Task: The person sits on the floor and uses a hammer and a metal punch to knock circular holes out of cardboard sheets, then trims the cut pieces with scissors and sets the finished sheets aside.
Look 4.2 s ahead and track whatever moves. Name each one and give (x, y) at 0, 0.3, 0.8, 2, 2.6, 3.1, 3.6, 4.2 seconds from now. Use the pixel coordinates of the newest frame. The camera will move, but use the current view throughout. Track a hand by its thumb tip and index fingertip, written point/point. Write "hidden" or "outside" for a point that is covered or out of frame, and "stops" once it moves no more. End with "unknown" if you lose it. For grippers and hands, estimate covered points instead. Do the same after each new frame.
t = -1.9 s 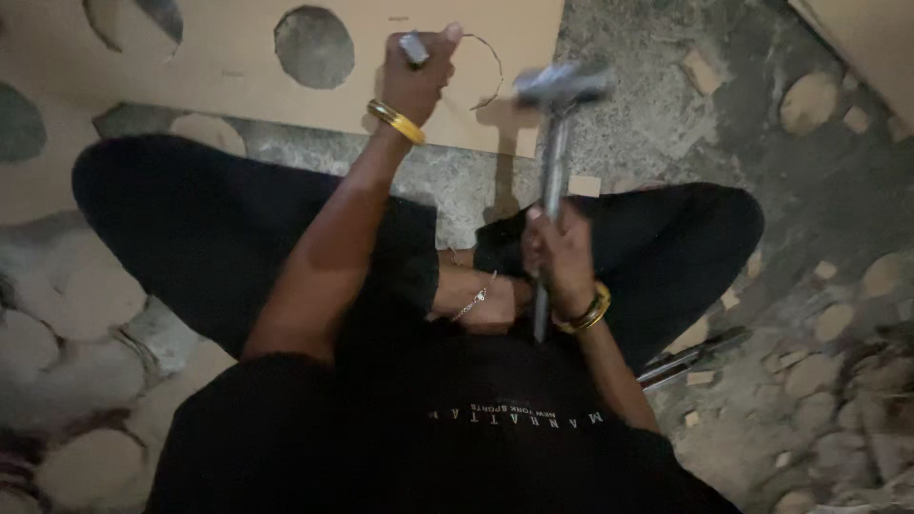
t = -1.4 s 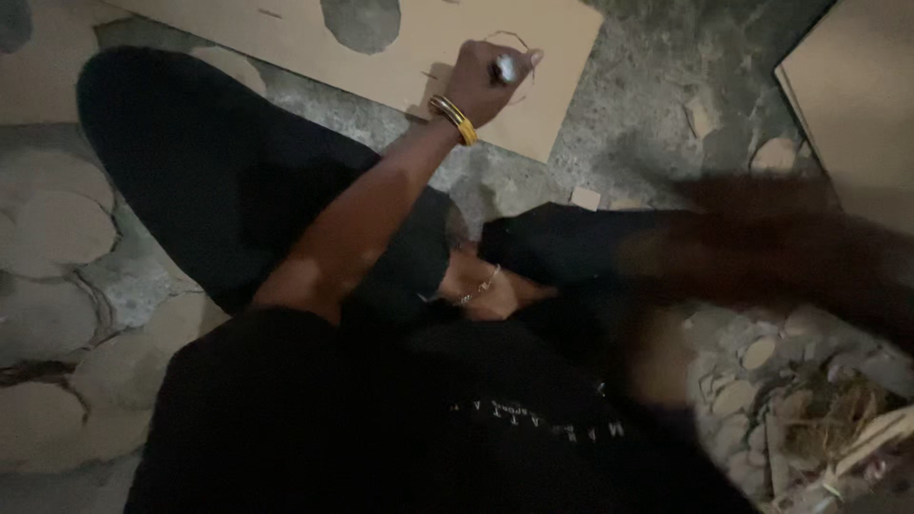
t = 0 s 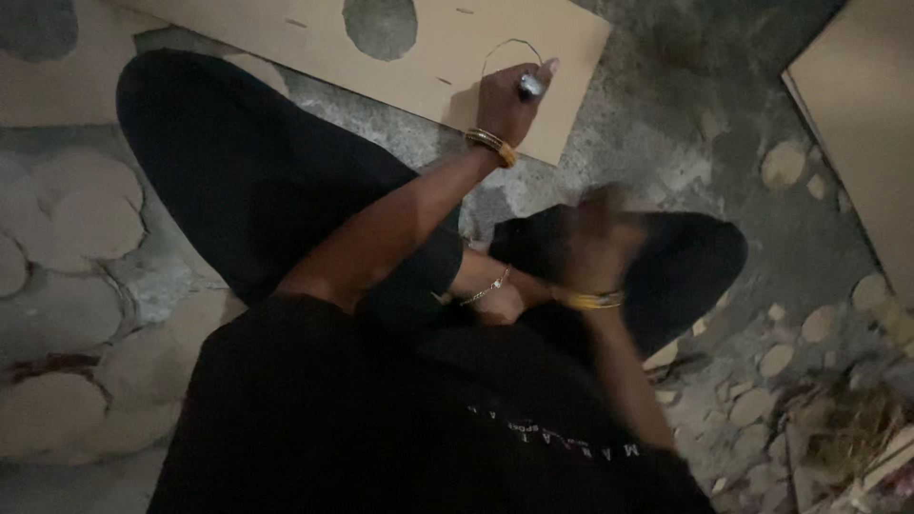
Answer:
steel hammer: (600, 221) (569, 205) (560, 213) (901, 219) (663, 201) (791, 122) (818, 113) hidden
flat metal punch: (530, 87) (507, 47) (494, 80) (544, 104) (512, 148) (488, 181) (488, 181) hidden
cardboard sheet with three holes: (378, 36) (378, 36) (378, 36) (378, 36) (378, 36) (388, 14) outside (566, 140)
large metal scissors: (671, 389) (671, 389) (671, 389) (671, 389) (671, 389) (671, 389) (671, 389) (619, 372)
left hand: (553, 65)/(535, 88) (543, 52)/(522, 66) (500, 4)/(482, 48) (570, 82)/(550, 104) (559, 178)/(559, 145) (414, 105)/(416, 3) (447, 82)/outside (471, 229)/(483, 132)
right hand: (563, 203)/(572, 216) (539, 247)/(549, 260) (531, 250)/(539, 262) (896, 335)/(897, 310) (600, 250)/(605, 273) (639, 159)/(627, 183) (744, 151)/(745, 151) (611, 372)/(621, 399)

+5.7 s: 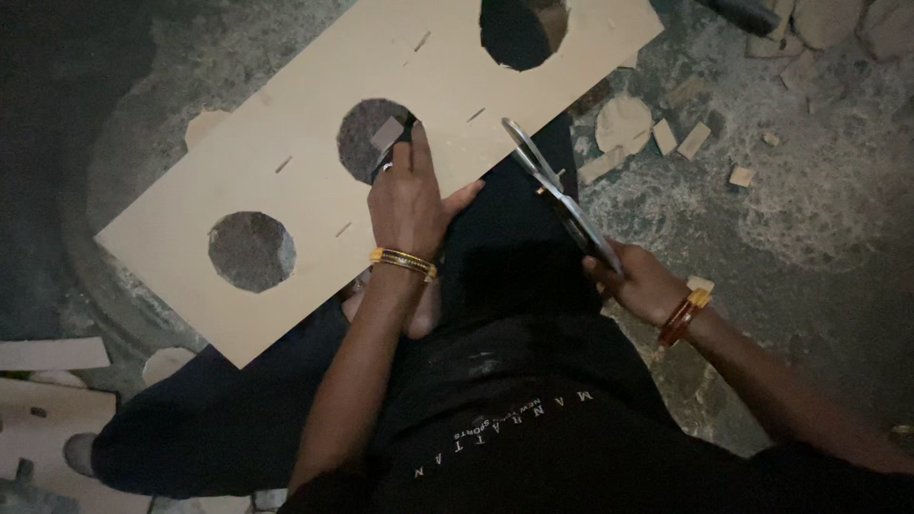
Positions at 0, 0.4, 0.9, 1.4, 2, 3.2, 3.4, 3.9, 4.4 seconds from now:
cardboard sheet with three holes: (380, 143) (385, 146) (391, 160) (373, 125) (386, 126) (393, 130) (399, 129) (427, 163) (432, 177)
large metal scissors: (560, 197) (564, 195) (559, 188) (555, 186) (559, 184) (557, 174) (557, 173) (558, 256) (558, 256)
left hand: (481, 191)/(414, 126) (486, 196)/(422, 131) (497, 203)/(431, 141) (484, 166)/(414, 103) (498, 174)/(431, 107) (506, 173)/(438, 112) (507, 156)/(446, 111) (523, 209)/(471, 146) (486, 269)/(404, 170)
right hand: (583, 261)/(589, 272) (584, 253)/(600, 274) (584, 242)/(592, 244) (583, 247)/(586, 223) (583, 244)/(584, 244) (574, 233)/(601, 260) (574, 238)/(595, 268) (555, 165)/(561, 130) (626, 241)/(641, 179)

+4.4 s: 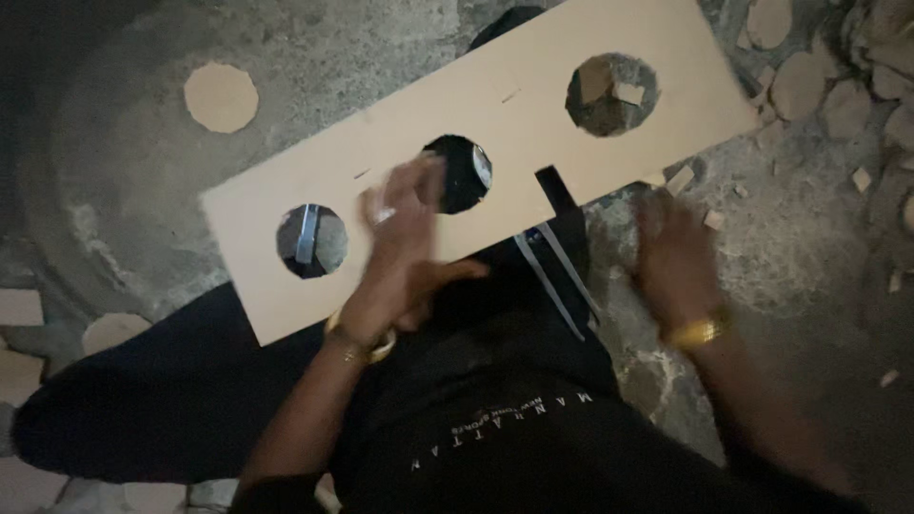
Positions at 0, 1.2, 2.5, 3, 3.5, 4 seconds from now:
cardboard sheet with three holes: (460, 171) (516, 102) (522, 110) (517, 96) (514, 92) (524, 95)
large metal scissors: (550, 271) (562, 231) (562, 228) (565, 229) (558, 224) (554, 221)
left hand: (484, 272)/(419, 163) (470, 204)/(446, 187) (470, 201)/(454, 199) (470, 183)/(446, 184) (478, 192)/(458, 174) (483, 182)/(464, 183)
right hand: (611, 263)/(632, 207) (587, 303)/(582, 295) (575, 284)/(586, 301) (574, 289)/(575, 305) (571, 286)/(587, 304) (568, 277)/(579, 300)

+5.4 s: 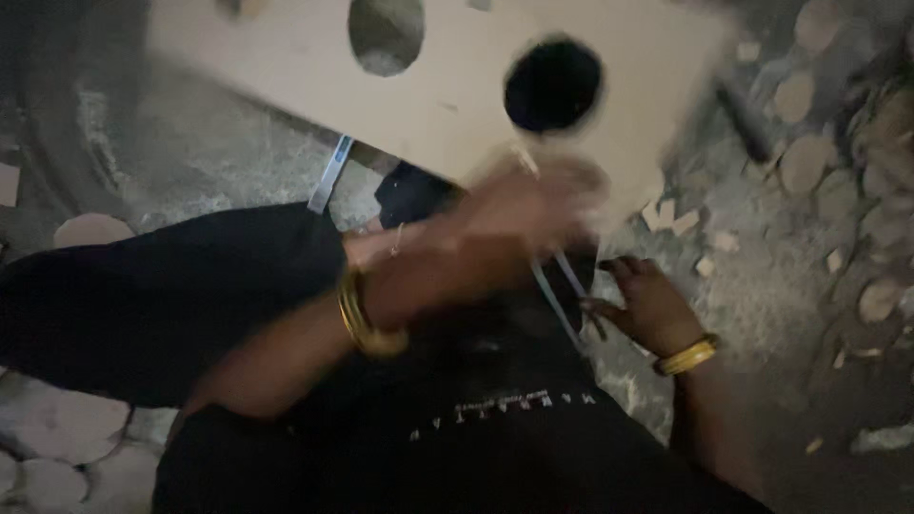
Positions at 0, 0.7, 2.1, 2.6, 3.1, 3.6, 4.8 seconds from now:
cardboard sheet with three holes: (421, 64) (363, 79) (403, 131) (409, 137) (413, 144) (405, 153) (409, 123)
large metal scissors: (560, 293) (551, 240) (553, 247) (550, 240) (564, 251) (571, 244) (563, 241)
left hand: (590, 201)/(593, 138) (463, 151)/(419, 56) (484, 219)/(440, 129) (489, 229)/(450, 144) (491, 236)/(454, 153) (495, 224)/(459, 166) (507, 199)/(466, 112)
right hand: (592, 304)/(611, 262) (576, 324)/(572, 297) (555, 311)/(558, 319) (556, 302)/(567, 319) (581, 308)/(578, 331) (583, 300)/(586, 323) (568, 304)/(565, 311)

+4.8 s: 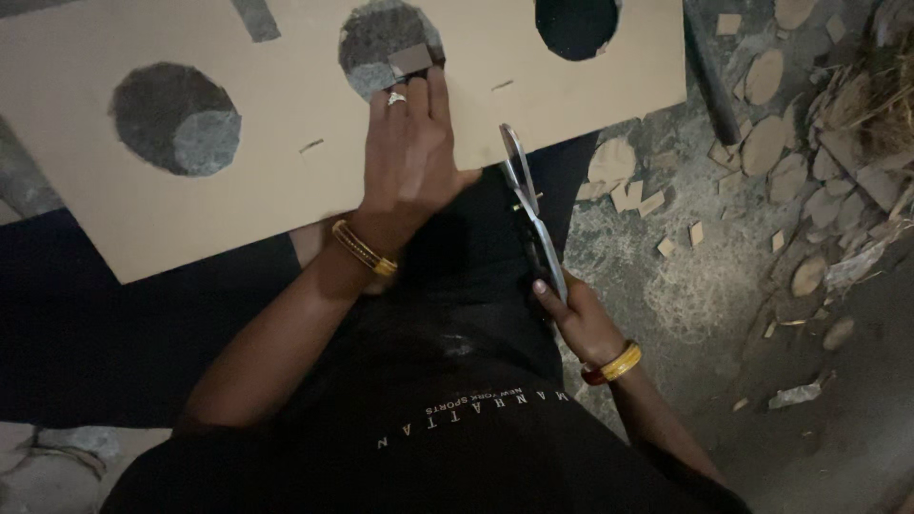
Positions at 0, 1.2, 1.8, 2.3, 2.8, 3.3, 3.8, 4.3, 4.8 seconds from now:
cardboard sheet with three holes: (364, 79) (372, 102) (380, 121) (375, 73) (412, 152) (444, 95) (487, 108) (522, 62) (518, 78)
large metal scissors: (533, 217) (528, 210) (526, 217) (527, 282) (527, 282) (527, 282) (509, 254) (530, 238) (534, 239)
left hand: (476, 171)/(432, 69) (487, 199)/(441, 105) (487, 217)/(443, 124) (489, 189)/(431, 70) (505, 257)/(461, 162) (544, 232)/(497, 97) (410, 246)/(354, 151) (456, 165)/(416, 68) (465, 193)/(414, 103)
right hand: (536, 283)/(532, 288) (526, 273)/(534, 298) (526, 274)/(542, 299) (564, 202)/(557, 170) (536, 189)/(530, 179) (619, 261)/(636, 220) (545, 295)/(559, 269) (543, 303)/(544, 316) (544, 302)/(539, 306)

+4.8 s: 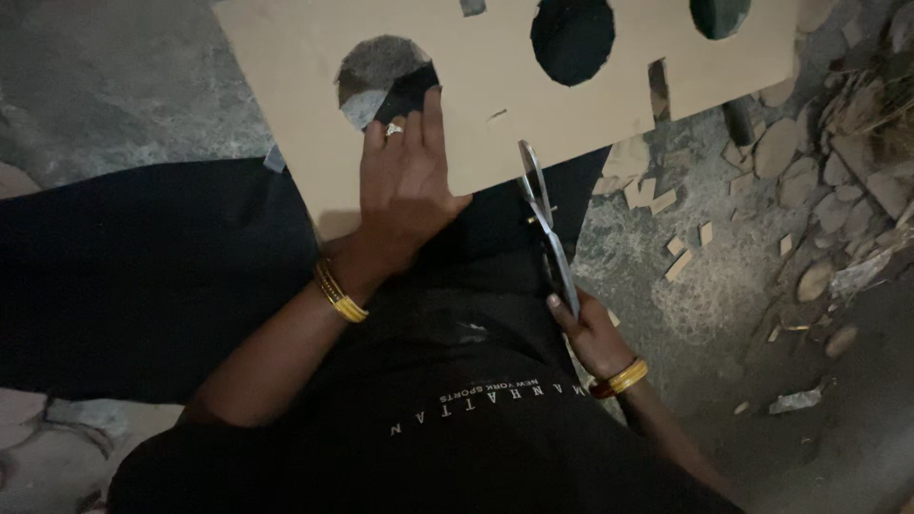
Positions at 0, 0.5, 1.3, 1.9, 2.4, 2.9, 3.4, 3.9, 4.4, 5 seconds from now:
cardboard sheet with three holes: (536, 69) (536, 67) (534, 72) (531, 65) (533, 57) (530, 39) (550, 50) (552, 51) (553, 59) (615, 21)
large metal scissors: (547, 228) (543, 224) (539, 217) (541, 214) (545, 209) (541, 222) (541, 219) (537, 213) (535, 216) (526, 261)
left hand: (477, 183)/(431, 91) (476, 179)/(428, 90) (462, 208)/(430, 113) (466, 217)/(431, 113) (474, 205)/(432, 103) (490, 123)/(442, 51) (483, 154)/(447, 68) (489, 172)/(449, 83) (495, 172)/(456, 97) (500, 206)/(449, 88)
right hand: (551, 296)/(545, 301) (542, 287)/(547, 302) (551, 284)/(551, 299) (548, 278)/(560, 295) (550, 272)/(558, 294) (544, 287)/(540, 282) (544, 284)/(540, 287) (538, 275)/(538, 286) (537, 276)/(544, 296) (564, 202)/(568, 160)

